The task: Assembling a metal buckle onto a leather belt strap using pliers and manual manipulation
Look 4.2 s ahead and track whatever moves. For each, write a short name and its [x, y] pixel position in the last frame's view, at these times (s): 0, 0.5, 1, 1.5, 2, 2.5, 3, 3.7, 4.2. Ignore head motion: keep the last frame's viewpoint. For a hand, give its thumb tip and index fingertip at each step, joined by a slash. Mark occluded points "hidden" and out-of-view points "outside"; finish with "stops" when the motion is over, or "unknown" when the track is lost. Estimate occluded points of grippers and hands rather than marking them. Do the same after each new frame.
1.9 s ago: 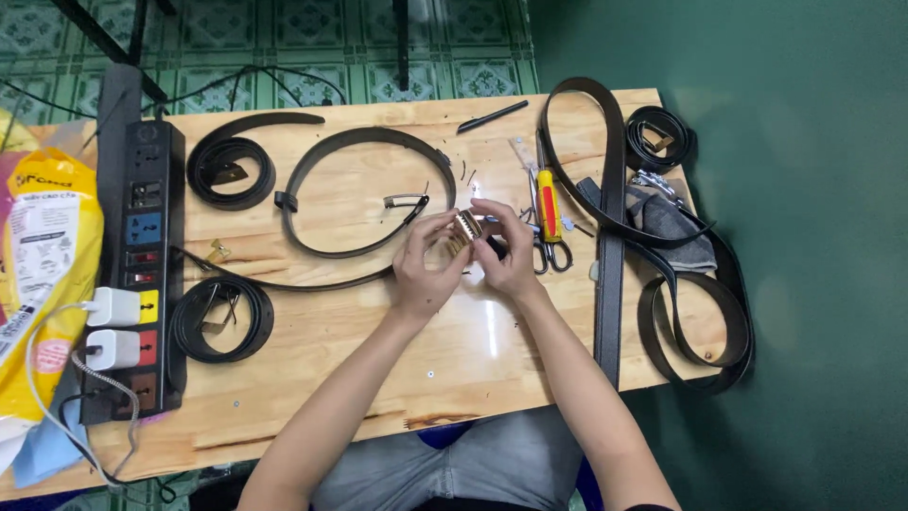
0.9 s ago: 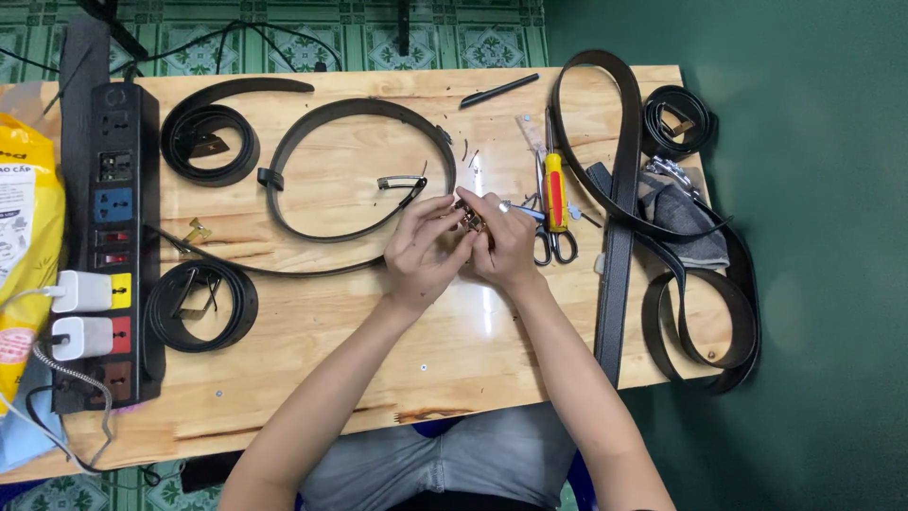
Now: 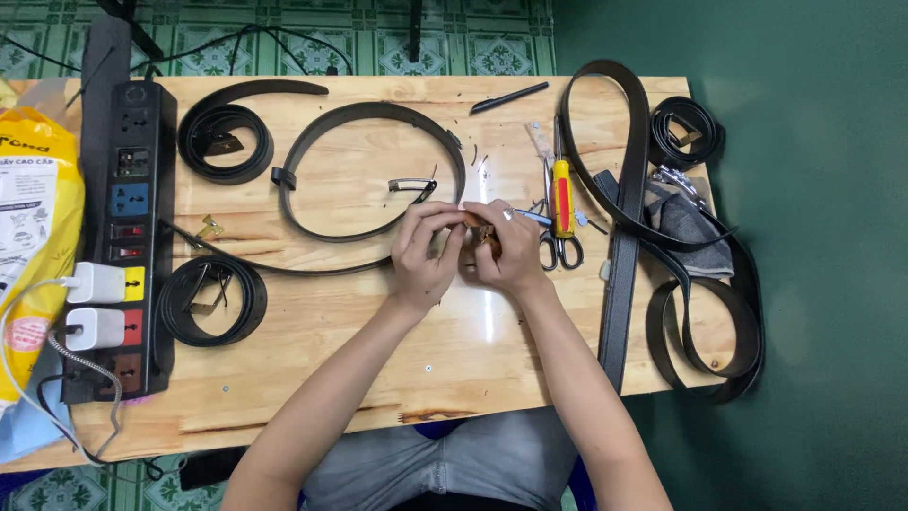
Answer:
gold metal belt buckle: [478, 229] [483, 217] [475, 218] [469, 216] [493, 213] [480, 215] [475, 219] [468, 218] [484, 214]
left hand: [462, 219]/[463, 217] [474, 224]/[473, 215] [482, 233]/[449, 202] [465, 223]/[444, 200] [475, 230]/[485, 229] [479, 229]/[456, 203] [479, 234]/[448, 202] [470, 226]/[451, 207] [493, 238]/[468, 208]
right hand: [482, 236]/[463, 205] [485, 226]/[479, 185] [483, 222]/[477, 182] [483, 211]/[468, 188] [491, 215]/[493, 175] [479, 215]/[481, 185] [485, 216]/[481, 186] [488, 207]/[468, 202] [491, 213]/[490, 191]

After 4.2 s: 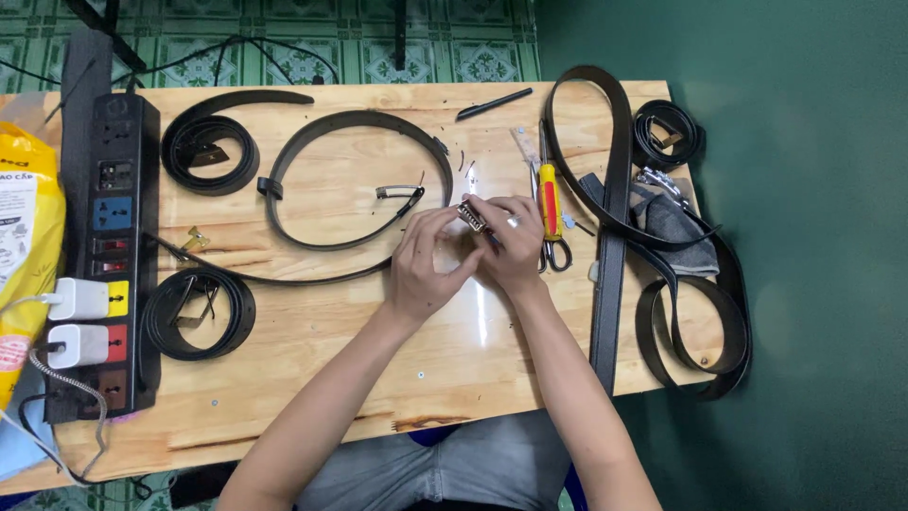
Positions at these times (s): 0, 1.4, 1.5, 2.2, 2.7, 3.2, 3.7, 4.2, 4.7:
left hand: [482, 243]/[456, 213] [474, 241]/[449, 220] [464, 239]/[442, 213] [449, 233]/[451, 224] [473, 239]/[446, 222] [456, 239]/[452, 241] [456, 234]/[439, 219] [469, 241]/[453, 239] [448, 227]/[447, 222]
right hand: [480, 218]/[477, 196] [472, 225]/[461, 212] [474, 224]/[463, 210] [483, 218]/[465, 211] [474, 225]/[463, 215] [482, 221]/[471, 210] [478, 221]/[467, 213] [481, 221]/[469, 210] [473, 219]/[461, 212]

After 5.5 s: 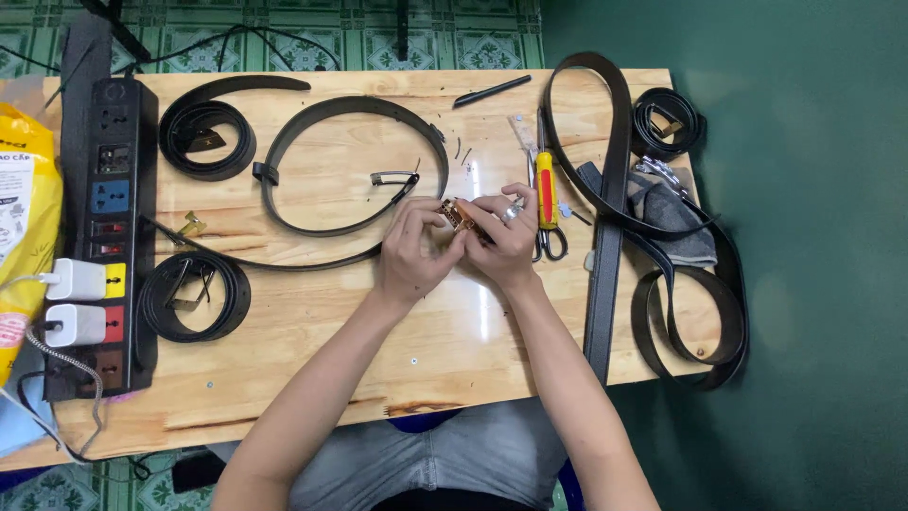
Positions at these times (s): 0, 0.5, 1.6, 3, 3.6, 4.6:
gold metal belt buckle: [454, 216] [455, 214] [453, 212] [471, 198] [442, 219] [434, 221]
left hand: [466, 228]/[439, 230] [462, 225]/[435, 214] [463, 231]/[435, 214] [460, 226]/[452, 196] [444, 224]/[436, 203] [435, 226]/[431, 203]
right hand: [465, 217]/[456, 204] [468, 216]/[455, 202] [466, 204]/[455, 195] [467, 203]/[467, 202] [584, 186]/[599, 178] [576, 178]/[592, 166]

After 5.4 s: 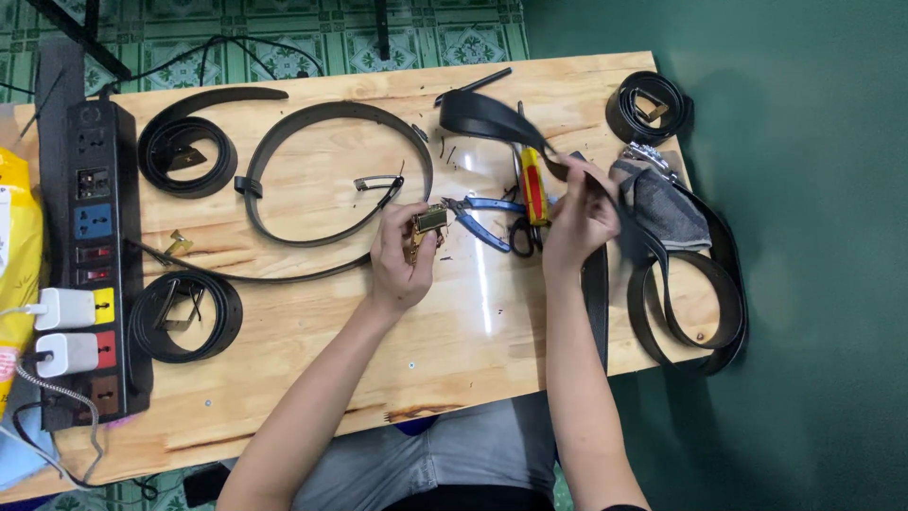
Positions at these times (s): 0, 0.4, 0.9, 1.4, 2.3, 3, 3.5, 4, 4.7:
gold metal belt buckle: [427, 226] [429, 227] [430, 228] [443, 239] [443, 246] [444, 247] [441, 243] [440, 244] [434, 239]
long black leather belt strap: [550, 153] [546, 132] [591, 116] [592, 124] [597, 124] [593, 118] stops
left hand: [428, 231]/[424, 210] [431, 231]/[428, 211] [432, 231]/[432, 211] [438, 233]/[453, 216] [474, 251]/[460, 212] [467, 250]/[458, 217] [468, 247]/[450, 222] [467, 246]/[450, 221] [457, 241]/[443, 217]
right hand: [579, 164]/[569, 164] [569, 172]/[573, 164] [549, 201]/[575, 168] [613, 191]/[552, 152] [493, 190]/[528, 139] [485, 199]/[520, 137] [471, 194]/[490, 175] [475, 190]/[490, 182] [472, 212]/[468, 190]

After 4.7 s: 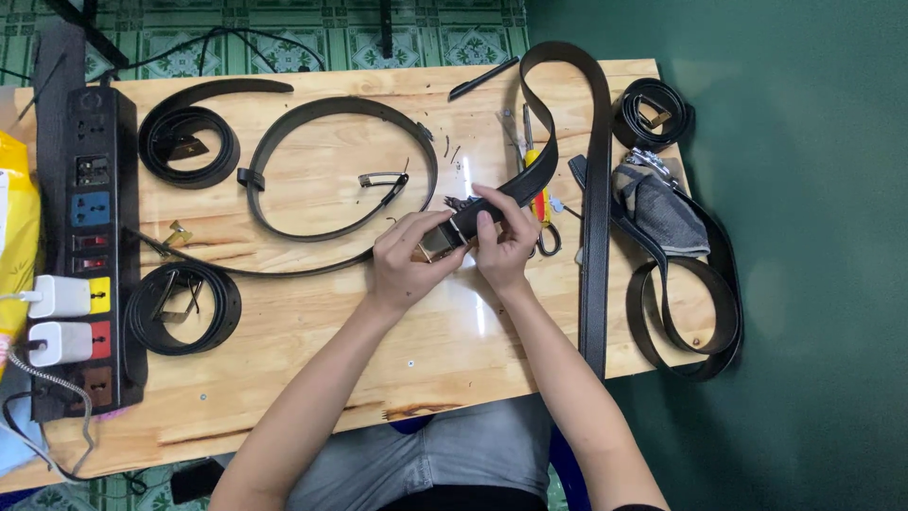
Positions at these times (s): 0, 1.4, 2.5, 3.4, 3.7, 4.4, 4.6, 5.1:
gold metal belt buckle: [441, 238] [429, 225] [425, 222] [429, 220] [432, 222] [438, 225] stops
left hand: [463, 241]/[450, 217] [447, 226]/[440, 202] [439, 220]/[432, 200] [425, 226]/[435, 200] [422, 219]/[433, 196] [426, 222]/[438, 204] [425, 221]/[437, 205] [437, 230]/[443, 207]
right hand: [479, 213]/[476, 191] [464, 225]/[465, 188] [441, 228]/[459, 167] [441, 218]/[458, 158] [441, 224]/[450, 167] [458, 214]/[454, 165] [462, 220]/[453, 169] [464, 225]/[451, 171]

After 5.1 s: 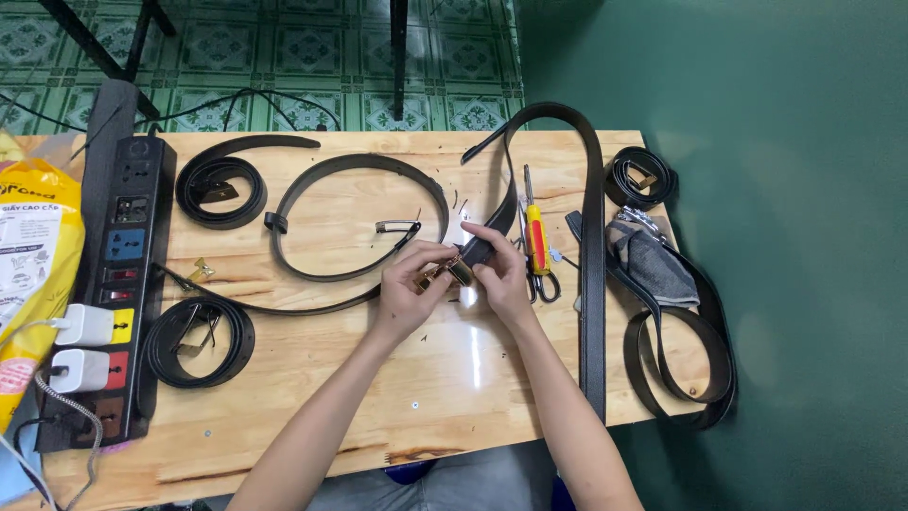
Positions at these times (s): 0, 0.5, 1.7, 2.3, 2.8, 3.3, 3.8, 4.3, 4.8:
yellow and red screwdriver: [535, 231] [535, 231] [535, 231] [535, 231] [539, 221] [539, 215] [500, 265] [511, 297] [528, 280]
left hand: [450, 272]/[457, 250] [450, 270]/[453, 246] [448, 263]/[451, 246] [448, 265]/[451, 245] [474, 289]/[472, 258] [448, 265]/[434, 228] [451, 269]/[448, 242] [460, 273]/[456, 254] [459, 275]/[446, 264]
right hand: [475, 267]/[464, 219] [472, 270]/[467, 222] [465, 260]/[466, 213] [474, 261]/[490, 208] [523, 234]/[528, 221] [535, 230]/[554, 202] [481, 257]/[483, 268] [486, 276]/[472, 270] [479, 275]/[484, 288]

